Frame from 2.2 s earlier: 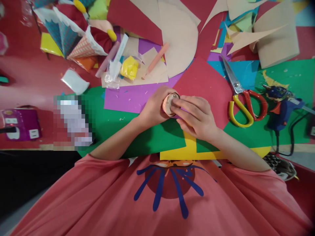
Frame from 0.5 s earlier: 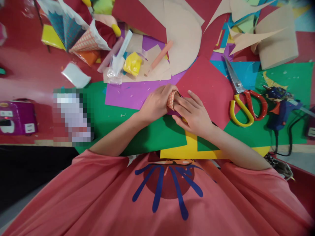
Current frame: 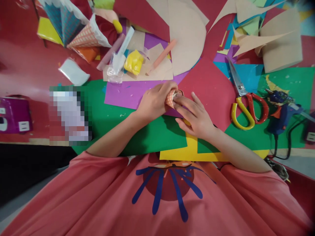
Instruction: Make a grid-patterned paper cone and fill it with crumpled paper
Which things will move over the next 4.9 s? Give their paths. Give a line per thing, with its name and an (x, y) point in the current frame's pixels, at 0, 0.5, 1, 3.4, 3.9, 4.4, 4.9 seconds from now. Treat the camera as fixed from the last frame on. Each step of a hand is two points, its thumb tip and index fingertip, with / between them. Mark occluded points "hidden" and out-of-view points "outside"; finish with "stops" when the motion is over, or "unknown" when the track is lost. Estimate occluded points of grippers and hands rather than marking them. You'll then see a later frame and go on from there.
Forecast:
orange grid-patterned paper cone: (170, 99) (170, 101) (171, 99) (174, 100) (171, 94) (170, 91) (171, 94)
crumpled beige paper wad: hidden hidden hidden (177, 99) (176, 92) (176, 90) (178, 94)
blue hot glue gun: (284, 111) (284, 111) (284, 111) (288, 110) (262, 101) (225, 87) (216, 91)
left hand: (177, 98)/(175, 93) (171, 98)/(171, 98) (179, 100)/(177, 95) (179, 109)/(182, 92) (174, 101)/(174, 85) (174, 99)/(174, 84) (176, 101)/(177, 87)
right hand: (177, 120)/(168, 104) (173, 123)/(166, 107) (175, 122)/(166, 105) (273, 121)/(280, 123) unknown

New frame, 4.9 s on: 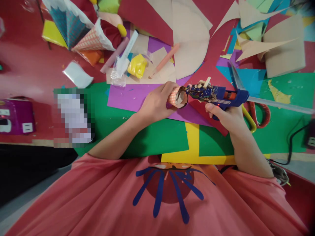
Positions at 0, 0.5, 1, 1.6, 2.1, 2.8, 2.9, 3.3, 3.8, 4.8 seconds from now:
orange grid-patterned paper cone: (174, 98) (173, 95) (176, 96) (185, 106) (176, 91) (176, 92) (177, 92) stops
crumpled beige paper wad: (181, 98) (180, 94) (185, 93) (195, 103) (212, 78) stops
blue hot glue gun: (219, 96) (221, 95) (241, 82) (222, 90) (270, 72) (228, 97) (228, 96) (229, 96) (230, 95) (232, 96)
left hand: (178, 105)/(180, 91) (174, 101)/(179, 86) (175, 105)/(179, 89) (180, 110)/(184, 99) (182, 102)/(180, 86) (184, 104)/(181, 85) (185, 103)/(182, 85) (185, 103)/(178, 85) (184, 98)/(182, 89) (180, 87)/(177, 98)
right hand: (203, 104)/(205, 107) (205, 103)/(207, 105) (214, 96)/(216, 94) (193, 104)/(200, 105) (239, 84)/(239, 87) (212, 102)/(213, 109) (211, 102)/(214, 110) (213, 101)/(215, 110) (213, 102)/(213, 108) (213, 102)/(212, 109)

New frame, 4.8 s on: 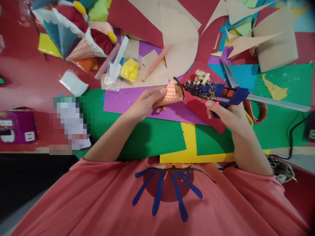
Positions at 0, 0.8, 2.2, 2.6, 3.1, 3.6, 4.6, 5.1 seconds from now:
orange grid-patterned paper cone: (170, 94) (169, 95) (168, 96) (168, 98) (168, 99) (168, 99) (162, 88) (161, 87)
blue hot glue gun: (219, 94) (217, 94) (214, 96) (214, 97) (214, 98) (214, 99) (264, 72) (258, 95)
left hand: (170, 88)/(170, 99) (166, 84)/(171, 93) (167, 83)/(172, 95) (168, 84)/(170, 97) (168, 84)/(173, 97) (169, 82)/(170, 105) (151, 69)/(168, 92) (148, 70)/(169, 85)
right hand: (204, 100)/(206, 108) (201, 103)/(206, 110) (197, 105)/(206, 112) (196, 108)/(204, 112) (197, 108)/(206, 116) (197, 107)/(202, 111) (251, 88)/(258, 76) (225, 90)/(225, 81)

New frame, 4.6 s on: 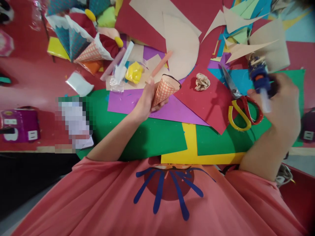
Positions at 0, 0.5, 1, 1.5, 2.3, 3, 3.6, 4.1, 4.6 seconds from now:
orange grid-patterned paper cone: (165, 90) (165, 88) (165, 88) (164, 86) (173, 94) (176, 102) (174, 104) stops
crumpled beige paper wad: (202, 83) (202, 83) (193, 88) (189, 97) (195, 89) (184, 98) (179, 102) stops
blue hot glue gun: (260, 76) (255, 97) stops
left hand: (157, 72)/(171, 93) (154, 73)/(172, 87) (151, 71)/(169, 91) (151, 72)/(171, 88) (180, 107)/(174, 92) (177, 112)/(176, 94) (180, 114)/(182, 96) (181, 114)/(182, 98) (180, 116)/(181, 101)
right hand: (248, 91)/(254, 80) (224, 92)/(224, 84) (194, 85)/(198, 84) (192, 92)/(190, 92) (194, 95)/(192, 89) (188, 103)/(185, 103) (192, 117)/(183, 107) (183, 118)/(174, 111) (180, 121)/(172, 113)

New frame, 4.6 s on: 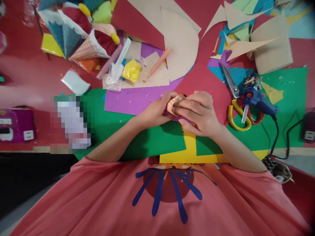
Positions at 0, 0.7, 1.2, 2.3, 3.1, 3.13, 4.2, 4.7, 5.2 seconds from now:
orange grid-patterned paper cone: (173, 106) (173, 104) (175, 106) (174, 98) (180, 98) (180, 98) (181, 107) (180, 107) (176, 105)
crumpled beige paper wad: (177, 102) (177, 103) (178, 106) (175, 96) (180, 97) (180, 96) (184, 107) (183, 106) (179, 105)
left hand: (179, 115)/(180, 100) (179, 113)/(175, 96) (179, 110)/(179, 99) (178, 108)/(175, 81) (177, 110)/(175, 85) (177, 110)/(175, 86) (181, 112)/(183, 99) (181, 111)/(180, 99) (180, 112)/(174, 96)
right hand: (178, 121)/(171, 113) (180, 117)/(178, 108) (183, 106)/(182, 97) (181, 120)/(178, 85) (183, 106)/(185, 89) (184, 106)/(184, 89) (181, 104)/(186, 99) (184, 100)/(183, 97) (182, 103)/(184, 95)

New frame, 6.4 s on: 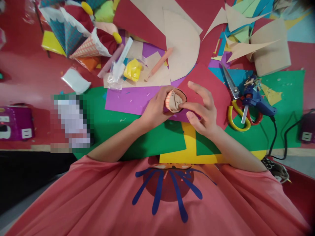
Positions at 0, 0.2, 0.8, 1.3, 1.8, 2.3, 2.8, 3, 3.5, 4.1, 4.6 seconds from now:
orange grid-patterned paper cone: (172, 102) (172, 102) (173, 99) (172, 102) (171, 103) (170, 101) (178, 105) (174, 101) (186, 101) (176, 93) (152, 70)
crumpled beige paper wad: (176, 101) (175, 102) (177, 98) (175, 101) (174, 102) (174, 99) (178, 103) (175, 97) (187, 99) (176, 91) hidden
left hand: (181, 109)/(177, 93) (180, 108)/(177, 94) (177, 106)/(175, 91) (179, 108)/(171, 94) (180, 105)/(178, 98) (180, 108)/(173, 91) (185, 121)/(188, 97) (181, 112)/(185, 94) (179, 112)/(180, 87) (179, 105)/(172, 82) (155, 79)/(150, 63)
right hand: (186, 113)/(176, 106) (182, 114)/(173, 110) (189, 108)/(183, 108) (183, 115)/(174, 111) (181, 114)/(175, 108) (180, 113)/(170, 104) (177, 115)/(176, 102) (180, 112)/(176, 103) (183, 110)/(184, 94) (184, 101)/(181, 99) (179, 112)/(182, 116)

